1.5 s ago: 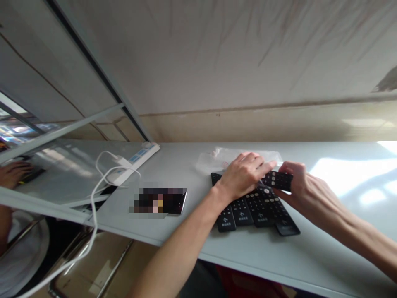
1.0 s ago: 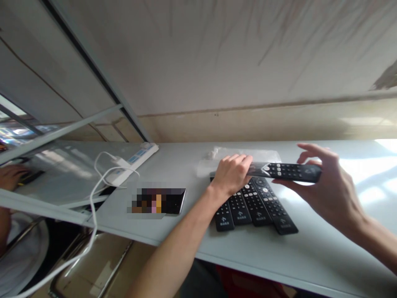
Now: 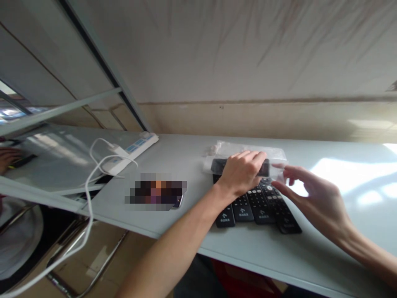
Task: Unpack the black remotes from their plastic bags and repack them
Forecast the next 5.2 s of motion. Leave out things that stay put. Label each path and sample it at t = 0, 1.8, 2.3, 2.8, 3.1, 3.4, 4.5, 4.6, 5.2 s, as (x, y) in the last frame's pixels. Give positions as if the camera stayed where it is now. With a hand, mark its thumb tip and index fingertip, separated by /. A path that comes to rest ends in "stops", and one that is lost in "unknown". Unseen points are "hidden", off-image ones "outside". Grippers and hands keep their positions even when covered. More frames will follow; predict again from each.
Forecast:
black remote control: (241, 167) (331, 167) (337, 169) (339, 168) (347, 177) stops
clear plastic bag: (243, 167) (332, 159) (329, 160) (329, 156) (342, 171) stops
left hand: (259, 167)/(262, 165) (266, 174)/(277, 165) (248, 164)/(258, 164) (248, 166)/(252, 168) stops
right hand: (274, 181)/(275, 173) (332, 143)/(329, 151) (312, 164)/(322, 145) (319, 158)/(329, 143) (301, 160)/(300, 141) (291, 167)/(285, 147) (275, 154)/(266, 136) (274, 161)/(265, 143) (267, 169)/(257, 155)

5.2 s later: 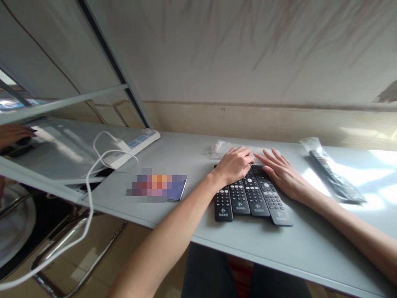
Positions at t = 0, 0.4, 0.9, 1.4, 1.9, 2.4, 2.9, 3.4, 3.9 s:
clear plastic bag: hidden hidden hidden (254, 145) (253, 136) (259, 160) (247, 155) (241, 156) (238, 157)
left hand: (250, 163)/(251, 165) (250, 162)/(252, 166) (245, 160)/(248, 162) (252, 154)/(245, 164) (265, 156)/(261, 131) (234, 146)/(246, 139) (248, 155)/(258, 148) (256, 159)/(255, 159) (259, 164)/(263, 158)
right hand: (264, 168)/(255, 155) (265, 169)/(256, 156) (264, 167)/(255, 155) (281, 155)/(267, 144) (293, 156)/(276, 143) (280, 164)/(303, 136) (280, 160)/(270, 155) (268, 167)/(267, 160) (272, 164)/(271, 163)

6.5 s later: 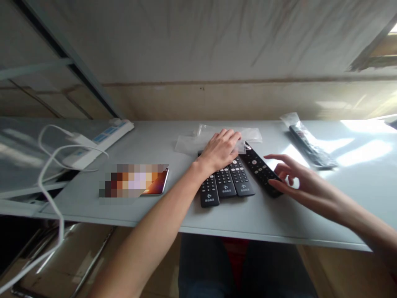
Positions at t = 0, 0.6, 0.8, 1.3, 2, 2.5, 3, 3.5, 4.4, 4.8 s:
black remote control: (263, 171) (270, 151) (273, 149) (267, 133) (246, 143) (234, 142) (214, 148) (233, 137) (300, 139) (295, 148)
clear plastic bag: (210, 146) (210, 141) (208, 140) (209, 138) (215, 147) (220, 145) (221, 148) (244, 133) (295, 131) (289, 141)
left hand: (236, 147)/(240, 142) (240, 146)/(241, 138) (237, 144)/(236, 138) (233, 147)/(238, 139) (238, 149)/(245, 132) (233, 147)/(235, 143) (240, 147)/(238, 145) (233, 142)/(234, 135) (245, 155)/(249, 146) (245, 155)/(247, 151)
right hand: (269, 180)/(264, 159) (274, 134)/(274, 136) (286, 127)/(283, 132) (287, 125)/(289, 131) (269, 132)/(280, 136) (263, 137)/(261, 142) (248, 154)/(240, 160) (277, 128)/(279, 126) (283, 127)/(291, 120) (279, 141)/(287, 115)

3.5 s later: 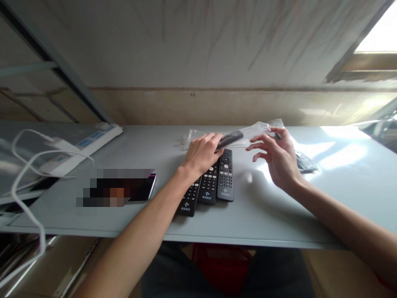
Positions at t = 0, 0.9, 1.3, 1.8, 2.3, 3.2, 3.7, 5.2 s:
black remote control: (217, 144) (281, 145) (277, 153) (280, 155) stops
clear plastic bag: (227, 140) (277, 138) (272, 146) (275, 149) stops
clear plastic bag: hidden hidden hidden hidden hidden (201, 120) (231, 134) (242, 140)
left hand: (221, 148)/(222, 141) (232, 160)/(236, 151) (232, 160)/(235, 157) (233, 160)/(234, 159) (230, 155)/(233, 154) (220, 133)/(224, 116) (202, 138)/(223, 117) (218, 141)/(224, 138)
right hand: (259, 135)/(261, 133) (267, 133)/(275, 127) (265, 147)/(271, 122) (243, 153)/(235, 137) (241, 156)/(234, 145) (240, 161)/(223, 152) (247, 152)/(278, 111) (266, 134)/(269, 133)

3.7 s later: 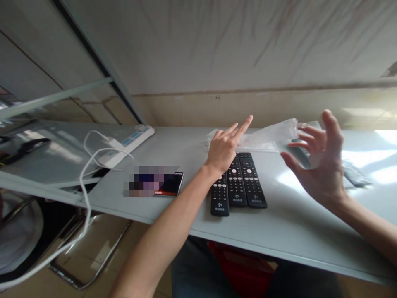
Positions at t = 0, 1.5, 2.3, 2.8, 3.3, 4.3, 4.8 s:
clear plastic bag: (261, 137) (273, 143) (237, 146) (239, 147) (232, 147) (226, 147) (222, 148)
left hand: (228, 140)/(252, 119) (245, 143)/(250, 140) (252, 152)/(253, 155) (256, 155)/(254, 156) (247, 150)/(264, 141) (243, 153)/(255, 148) (244, 153)/(248, 151)
right hand: (279, 157)/(324, 114) (304, 139)/(307, 138) (283, 153)/(270, 153) (279, 155)/(285, 143) (273, 166)/(271, 157) (286, 157)/(282, 153) (265, 183)/(257, 186)

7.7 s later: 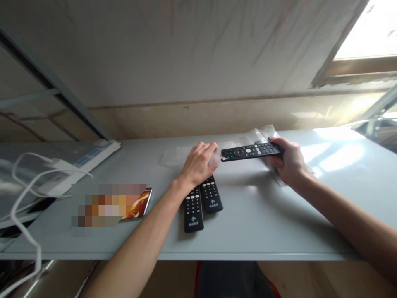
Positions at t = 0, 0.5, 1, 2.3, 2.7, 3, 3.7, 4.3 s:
black remote control: (252, 151) (240, 157) (231, 159) (204, 162) (201, 150) (211, 158) (269, 165) (268, 166)
clear plastic bag: (190, 156) (190, 158) (191, 162) (212, 158) (215, 142) (226, 154) (264, 157) (265, 159)
left hand: (213, 159)/(217, 155) (215, 163)/(218, 160) (217, 163)/(219, 160) (216, 162)/(222, 148) (211, 151)/(211, 140) (225, 160)/(224, 148) (224, 166)/(230, 146) (220, 160)/(226, 157)
right hand: (269, 138)/(280, 146) (255, 144)/(262, 155) (245, 151)/(253, 153) (243, 154)/(232, 159) (242, 156)/(242, 150) (232, 167)/(228, 171) (257, 141)/(260, 136) (256, 148)/(249, 140)

